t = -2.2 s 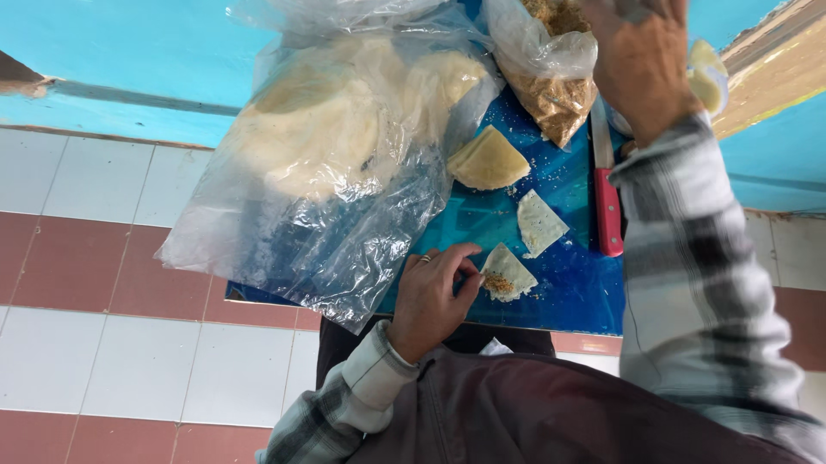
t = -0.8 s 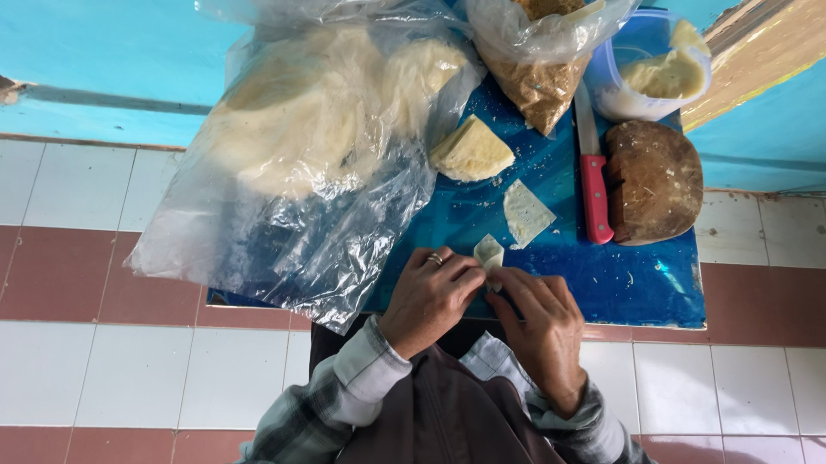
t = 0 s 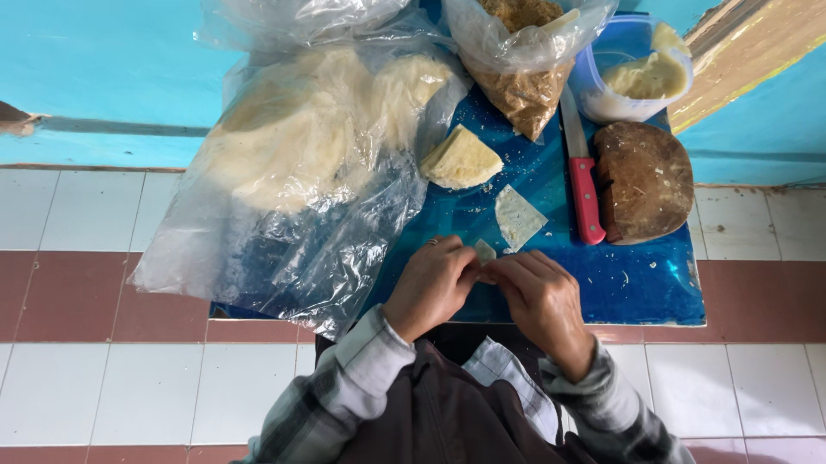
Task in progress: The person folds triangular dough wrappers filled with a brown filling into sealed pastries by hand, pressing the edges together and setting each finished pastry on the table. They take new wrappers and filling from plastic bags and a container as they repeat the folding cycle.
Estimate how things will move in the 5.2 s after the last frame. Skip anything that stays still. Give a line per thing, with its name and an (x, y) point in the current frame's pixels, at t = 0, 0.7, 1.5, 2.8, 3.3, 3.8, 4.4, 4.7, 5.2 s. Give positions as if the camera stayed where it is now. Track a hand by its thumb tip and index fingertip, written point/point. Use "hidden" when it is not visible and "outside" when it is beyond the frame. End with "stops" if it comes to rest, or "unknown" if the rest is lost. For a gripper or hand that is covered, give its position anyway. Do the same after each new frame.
triangular dough wrapper: (485, 256) (480, 256) (481, 250) (485, 238) hidden hidden hidden hidden hidden
triangular dough wrapper: (518, 217) (518, 217) (518, 217) (518, 217) (518, 217) (518, 217) (498, 231) (480, 260) (477, 263)
left hand: (478, 270)/(471, 268) (470, 271)/(466, 266) (469, 259)/(473, 256) (471, 236)/(472, 232) unknown
right hand: (495, 276)/(491, 265) (487, 273)/(489, 265) (486, 269)/(487, 260) (488, 249)/(489, 225) (552, 262)/(562, 244) (520, 248)/(533, 230) (511, 253)/(507, 243) (533, 273)/(520, 262) (642, 51)/(627, 40)

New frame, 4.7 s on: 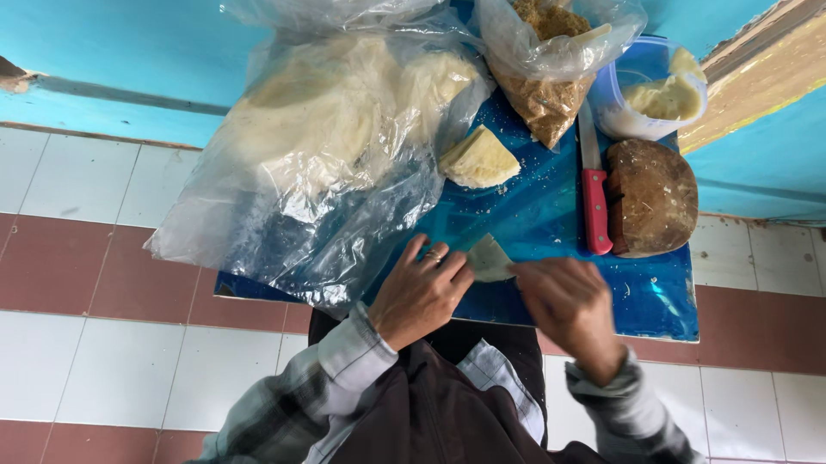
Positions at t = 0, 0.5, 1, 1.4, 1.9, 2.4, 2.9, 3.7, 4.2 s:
small pale plastic spoon: (589, 37) (589, 37) (562, 35) (595, 16) (601, 21) (569, 147) (504, 266) (491, 271) (497, 281)
right hand: (536, 278)/(525, 267) (658, 73)/(644, 61) (586, 13)/(576, 18) (637, 3)/(630, 5) (643, 13)/(635, 15) (627, 158)/(618, 152) (546, 271)/(544, 262) (532, 308)/(521, 282) (551, 304)/(539, 291)

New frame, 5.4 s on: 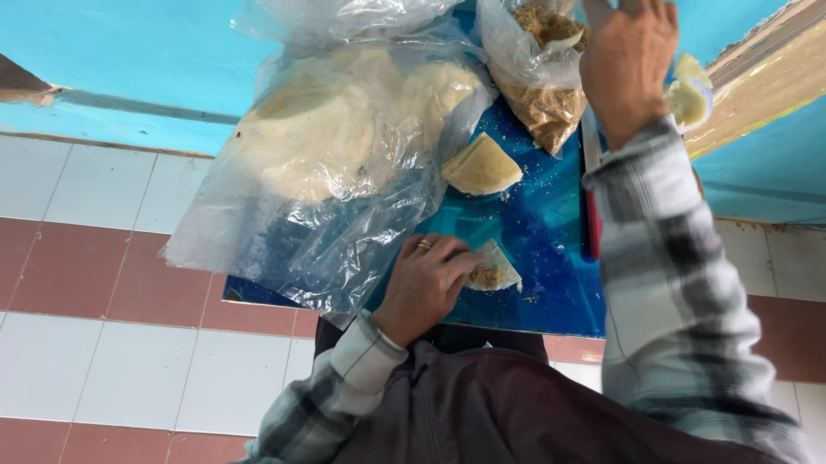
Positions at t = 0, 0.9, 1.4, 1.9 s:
left hand: (465, 271)/(475, 259) (477, 277)/(471, 258) (474, 291)/(483, 276) (479, 270)/(483, 263)
right hand: (610, 26)/outside (514, 276)/(523, 271) (499, 290)/(502, 272) (493, 271)/(501, 261)

